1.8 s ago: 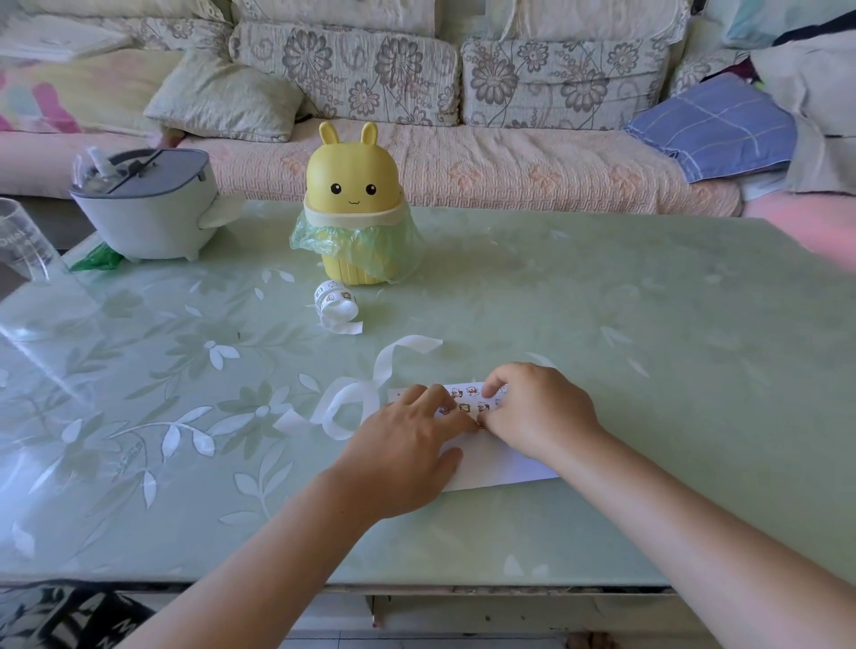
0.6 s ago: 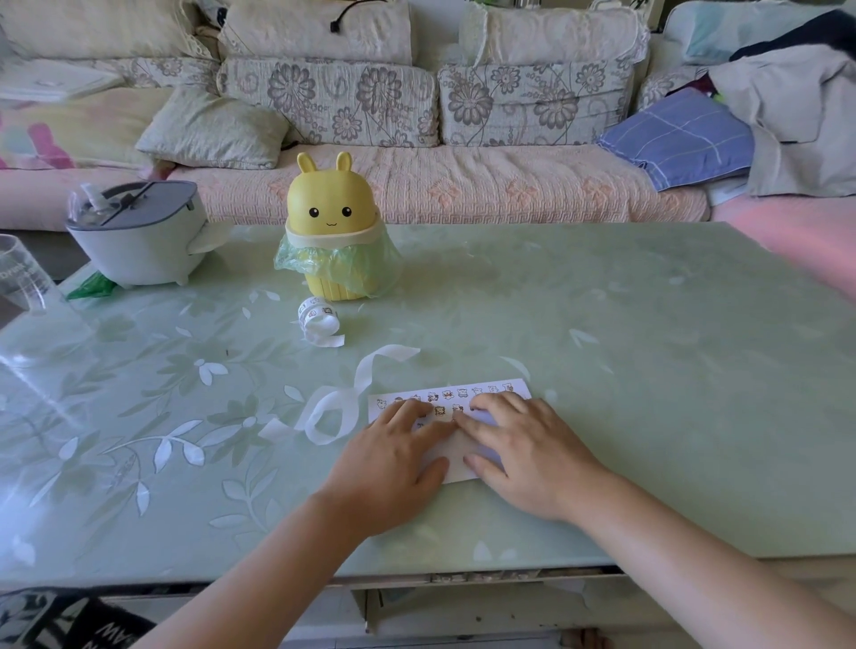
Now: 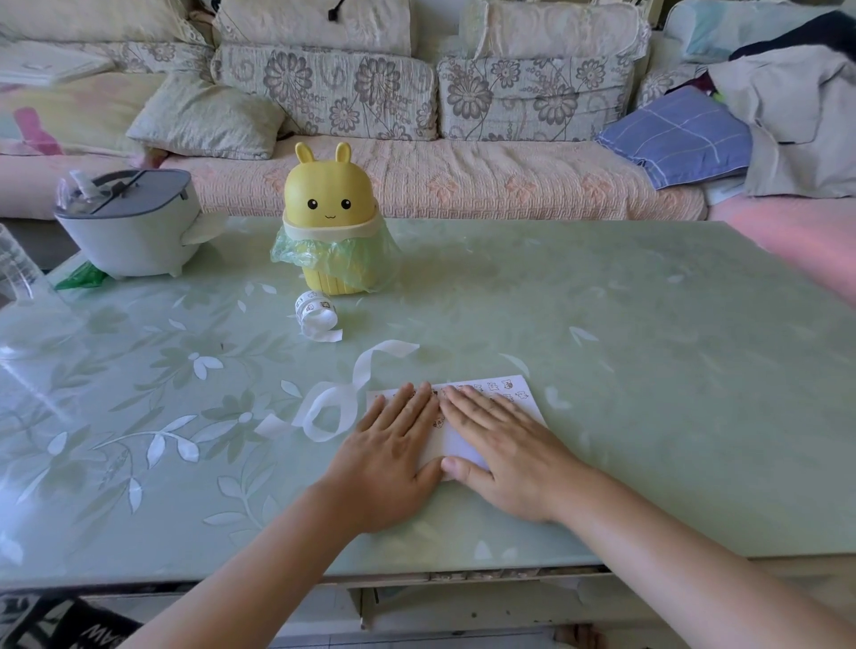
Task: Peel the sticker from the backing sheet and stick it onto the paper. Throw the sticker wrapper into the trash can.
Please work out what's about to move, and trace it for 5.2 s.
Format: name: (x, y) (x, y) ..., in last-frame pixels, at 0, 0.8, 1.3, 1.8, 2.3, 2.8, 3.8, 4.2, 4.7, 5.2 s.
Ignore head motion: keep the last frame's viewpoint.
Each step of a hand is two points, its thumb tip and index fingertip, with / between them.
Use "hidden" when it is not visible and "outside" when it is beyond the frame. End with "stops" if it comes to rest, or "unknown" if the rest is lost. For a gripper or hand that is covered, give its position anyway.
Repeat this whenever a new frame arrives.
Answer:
empty white backing strip: (338, 392) (338, 392) (270, 338) (277, 341) (286, 308) (358, 230) (306, 202) (311, 209) (320, 216) (325, 220)
left hand: (451, 455)/(438, 387) (354, 440)/(354, 382) (271, 334)/(298, 349) (312, 354)/(320, 350) (317, 326)/(309, 344) (293, 225)/(311, 200) (280, 227)/(286, 199) (287, 228)/(297, 203) (280, 238)/(284, 214) (305, 312)/(308, 288)
right hand: (451, 456)/(446, 390) (405, 382)/(384, 356) (325, 351)/(320, 357) (311, 327)/(308, 336) (290, 316)/(295, 327) (358, 232)/(363, 226) (309, 203)/(303, 189) (321, 206)/(309, 208) (324, 210)/(310, 204) (319, 308)/(324, 293)

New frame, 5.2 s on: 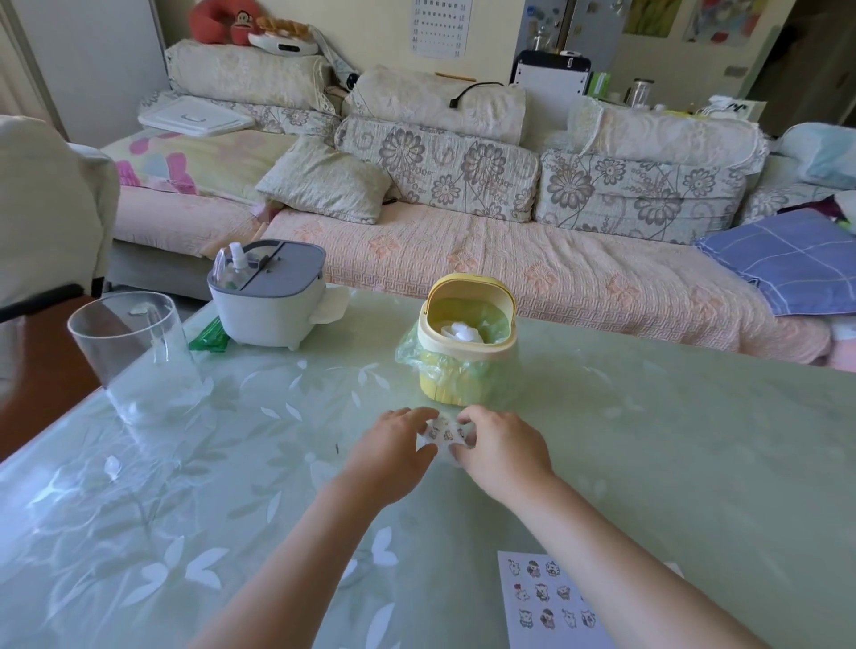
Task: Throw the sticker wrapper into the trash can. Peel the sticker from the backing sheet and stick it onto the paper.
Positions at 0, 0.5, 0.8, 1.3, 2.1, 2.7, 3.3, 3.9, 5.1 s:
roll of cartoon stickers: (445, 434) (479, 497) (504, 532) (467, 536) (471, 497) (462, 482) (462, 469) (464, 464) (462, 439)
small cartoon sticker: hidden hidden hidden hidden hidden (493, 563) (512, 540) (514, 542) (644, 626)
left hand: (435, 436)/(438, 405) (475, 477)/(474, 460) (488, 490)/(488, 484) (447, 465)/(453, 466) (505, 540)/(498, 557) (470, 497)/(475, 513) (505, 512)/(510, 539) (501, 519)/(503, 541) outside/(623, 593)
right hand: (452, 435)/(455, 414) (506, 457)/(495, 474) (511, 520)/(503, 516) (478, 555)/(480, 527) (492, 517)/(491, 511) (499, 550)/(491, 506) (513, 542)/(514, 527) (517, 545)/(525, 550) (643, 617)/(647, 621)

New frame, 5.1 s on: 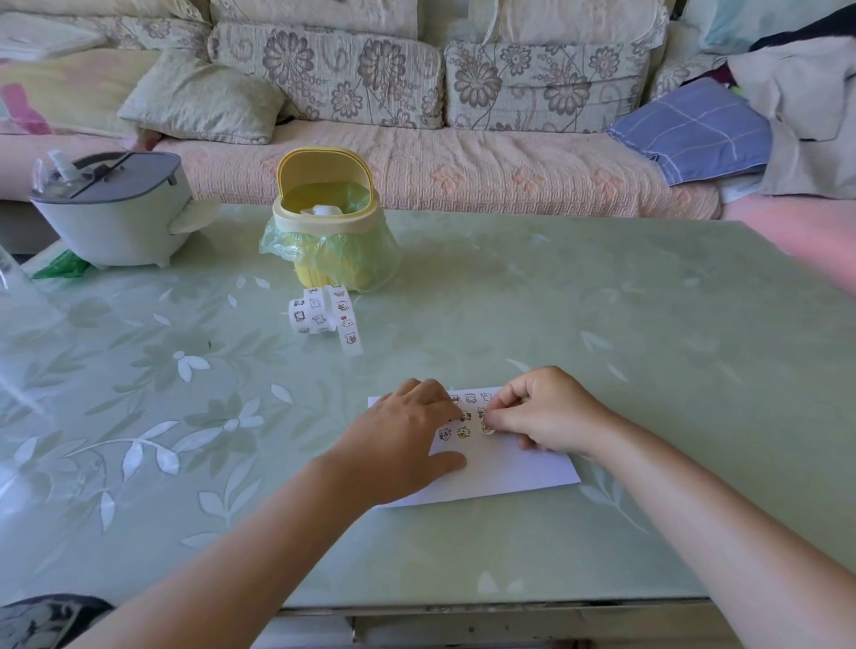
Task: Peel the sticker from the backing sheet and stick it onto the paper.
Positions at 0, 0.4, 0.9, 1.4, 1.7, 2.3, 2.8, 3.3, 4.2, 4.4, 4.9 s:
white paper sheet: (471, 446) (471, 446) (471, 446) (471, 446) (471, 446) (454, 442) (416, 433) (424, 439) stops
roll of cartoon stickers: (322, 313) (322, 313) (322, 313) (322, 313) (322, 313) (322, 313) (322, 313) (322, 313) (317, 302) (311, 302) (295, 309)
small cartoon sticker: (487, 427) (484, 428) (479, 428) hidden hidden hidden hidden hidden (439, 425) stops
left hand: (470, 451)/(471, 406) (469, 452)/(469, 407) (460, 455)/(480, 435) (464, 456)/(470, 430) (463, 458)/(472, 432) (438, 454)/(451, 411) (397, 461)/(410, 405) (414, 468)/(417, 399) (323, 343)/(313, 309) (321, 338)/(320, 323) (317, 340)/(316, 345)
right hand: (486, 420)/(489, 423) (483, 421)/(485, 424) (480, 422)/(491, 408) (503, 446)/(482, 422) (506, 478)/(492, 436) (487, 462)/(461, 415) (438, 448)/(425, 396) (442, 449)/(434, 412) (342, 332)/(343, 326) (330, 328)/(339, 316) (316, 324)/(320, 313)

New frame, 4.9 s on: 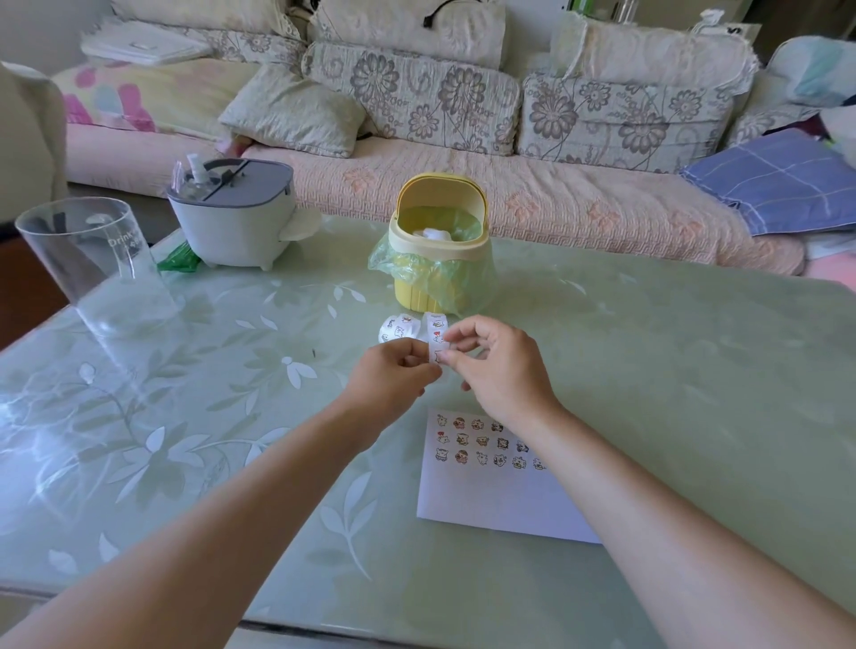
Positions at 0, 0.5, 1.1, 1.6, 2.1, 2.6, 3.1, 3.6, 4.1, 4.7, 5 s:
small cartoon sticker: (439, 356) (440, 358) (442, 364) (512, 406) (569, 459) (574, 470) stops
left hand: (437, 366)/(435, 370) (430, 340)/(443, 350) (424, 350)/(427, 374) (469, 371)/(465, 350) (540, 487)/(537, 425) (537, 487)/(550, 458) (529, 487)/(564, 467) (542, 494)/(560, 459) (549, 502)/(563, 457) (547, 505)/(554, 462) (534, 492)/(529, 420)
right hand: (439, 350)/(444, 339) (438, 357)/(435, 343) (444, 365)/(447, 367) (509, 404)/(511, 402) (566, 455)/(569, 458) (574, 466)/(573, 467) (574, 468)/(564, 466) (588, 461)/(584, 456) (594, 530)/(570, 450) (590, 512)/(580, 505) (542, 504)/(532, 428)

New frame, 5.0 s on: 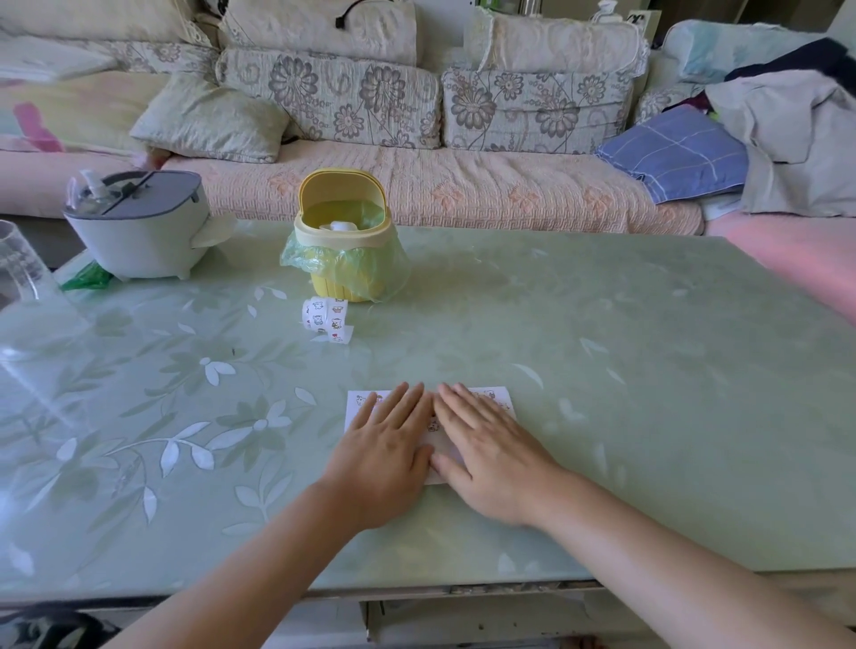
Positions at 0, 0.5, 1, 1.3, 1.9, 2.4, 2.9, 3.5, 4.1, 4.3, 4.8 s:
roll of cartoon stickers: (326, 318) (326, 318) (326, 318) (323, 320) (315, 319) (315, 320) (304, 324) (316, 327) (321, 331) (315, 329) (349, 330)
small cartoon sticker: hidden hidden hidden hidden hidden (342, 334) (346, 339) (366, 349) (394, 351) (423, 365) (487, 415)
left hand: (429, 442)/(431, 383) (423, 446)/(396, 381) (328, 343)/(325, 321) (315, 334)/(308, 312) (330, 343)/(336, 331) (341, 350)/(340, 333) (336, 327)/(349, 342) (358, 338)/(370, 348) (369, 339)/(373, 366) (386, 341)/(368, 358) (458, 418)/(465, 398)
right hand: (435, 451)/(435, 390) (439, 438)/(472, 386) (395, 352)/(391, 339) (339, 337)/(349, 315) (338, 331)/(352, 310) (349, 334)/(350, 322) (350, 339)/(345, 331) (376, 353)/(366, 346) (398, 351)/(401, 350) (423, 365)/(427, 347) (489, 411)/(488, 411)

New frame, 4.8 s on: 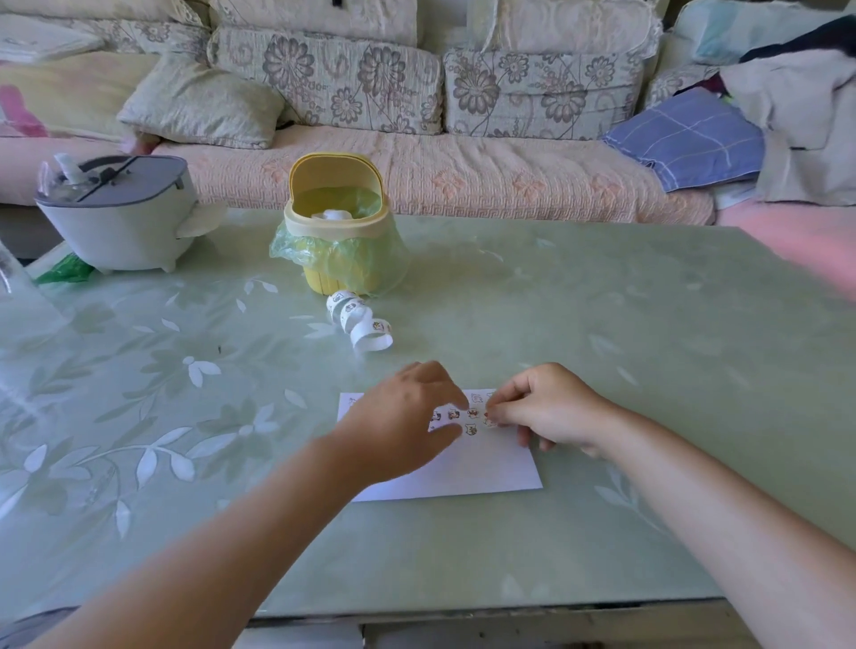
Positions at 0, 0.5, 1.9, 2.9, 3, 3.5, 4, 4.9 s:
roll of cartoon stickers: (357, 321) (357, 321) (357, 321) (357, 321) (357, 321) (316, 326) (297, 333) (285, 335)
left hand: (460, 425)/(467, 403) (474, 449)/(477, 422) (466, 447)/(486, 426) (337, 350)/(344, 328) (324, 350)/(321, 325) (329, 356)/(330, 354) (340, 352)/(333, 361) (327, 337)/(336, 349)
right hand: (493, 416)/(491, 416) (486, 419)/(488, 423) (532, 461)/(499, 444) (416, 367)/(404, 368) (395, 363)/(382, 365) (339, 349)/(345, 369) (347, 347)/(353, 330) (340, 352)/(333, 343)

